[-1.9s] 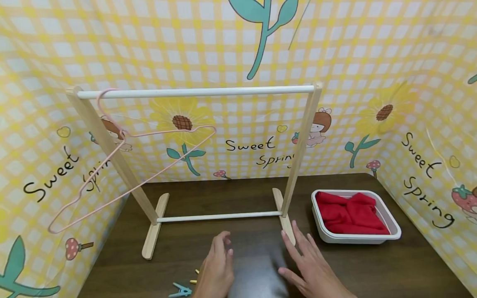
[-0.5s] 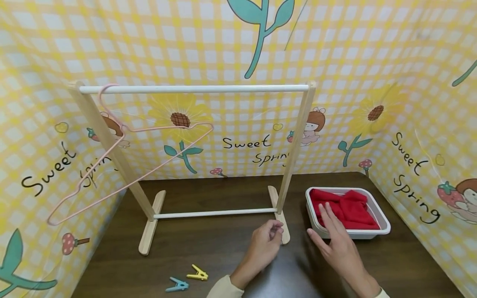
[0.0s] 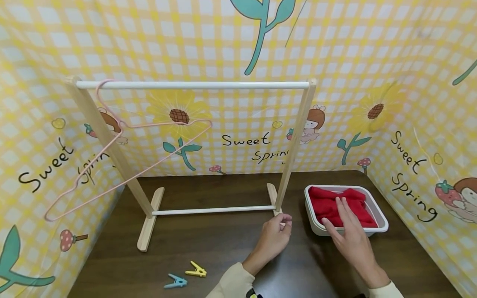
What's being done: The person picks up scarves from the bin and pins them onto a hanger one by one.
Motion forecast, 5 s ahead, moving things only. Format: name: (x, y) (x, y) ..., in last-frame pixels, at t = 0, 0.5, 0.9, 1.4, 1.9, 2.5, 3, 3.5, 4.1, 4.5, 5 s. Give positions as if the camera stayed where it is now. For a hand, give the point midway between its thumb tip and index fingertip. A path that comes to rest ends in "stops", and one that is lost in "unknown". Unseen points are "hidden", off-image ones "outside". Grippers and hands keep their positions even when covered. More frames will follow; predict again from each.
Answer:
left hand: (284, 220) (286, 219) (291, 216) (302, 211) (299, 209) (298, 207) (299, 206) (304, 210) stops
right hand: (319, 210) (332, 205) (337, 203) (345, 201) (344, 203) (345, 202) (347, 200) (349, 197) (348, 195) (348, 194) (348, 202)

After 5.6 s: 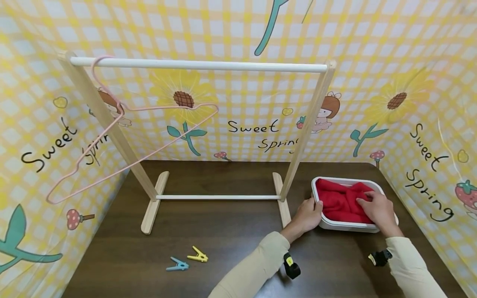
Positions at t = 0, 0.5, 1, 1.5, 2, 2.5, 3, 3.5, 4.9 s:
right hand: (352, 196) (350, 193) (352, 200) (349, 201) (347, 192) (346, 195) (344, 200) (349, 192) (341, 197)

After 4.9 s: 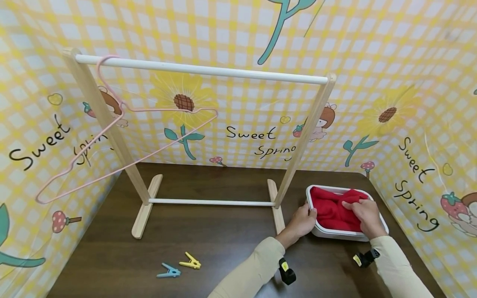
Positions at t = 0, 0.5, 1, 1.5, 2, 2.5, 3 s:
red scarf: (338, 209) (344, 209) (347, 207) (350, 205) (351, 204) (352, 202) (354, 199)
right hand: (334, 205) (343, 200) (347, 192) (350, 189) (352, 183) (356, 178) (360, 174)

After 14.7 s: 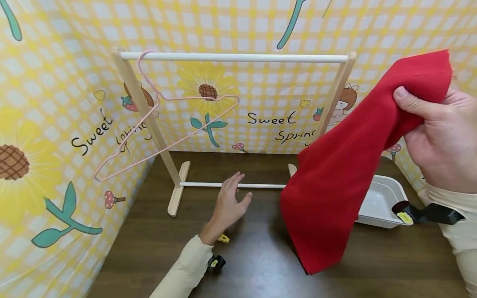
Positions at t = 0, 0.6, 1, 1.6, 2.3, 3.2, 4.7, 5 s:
red scarf: hidden (341, 166) (330, 169) (317, 172) (308, 177) (299, 182) (292, 189) (290, 189)
pink clothes hanger: (166, 123) (166, 123) (166, 123) (166, 123) (166, 123) (166, 123) (176, 128) (176, 130)
left hand: (240, 183) (216, 164) (201, 156) (174, 138) (149, 115) (150, 99) (170, 97) (171, 99)

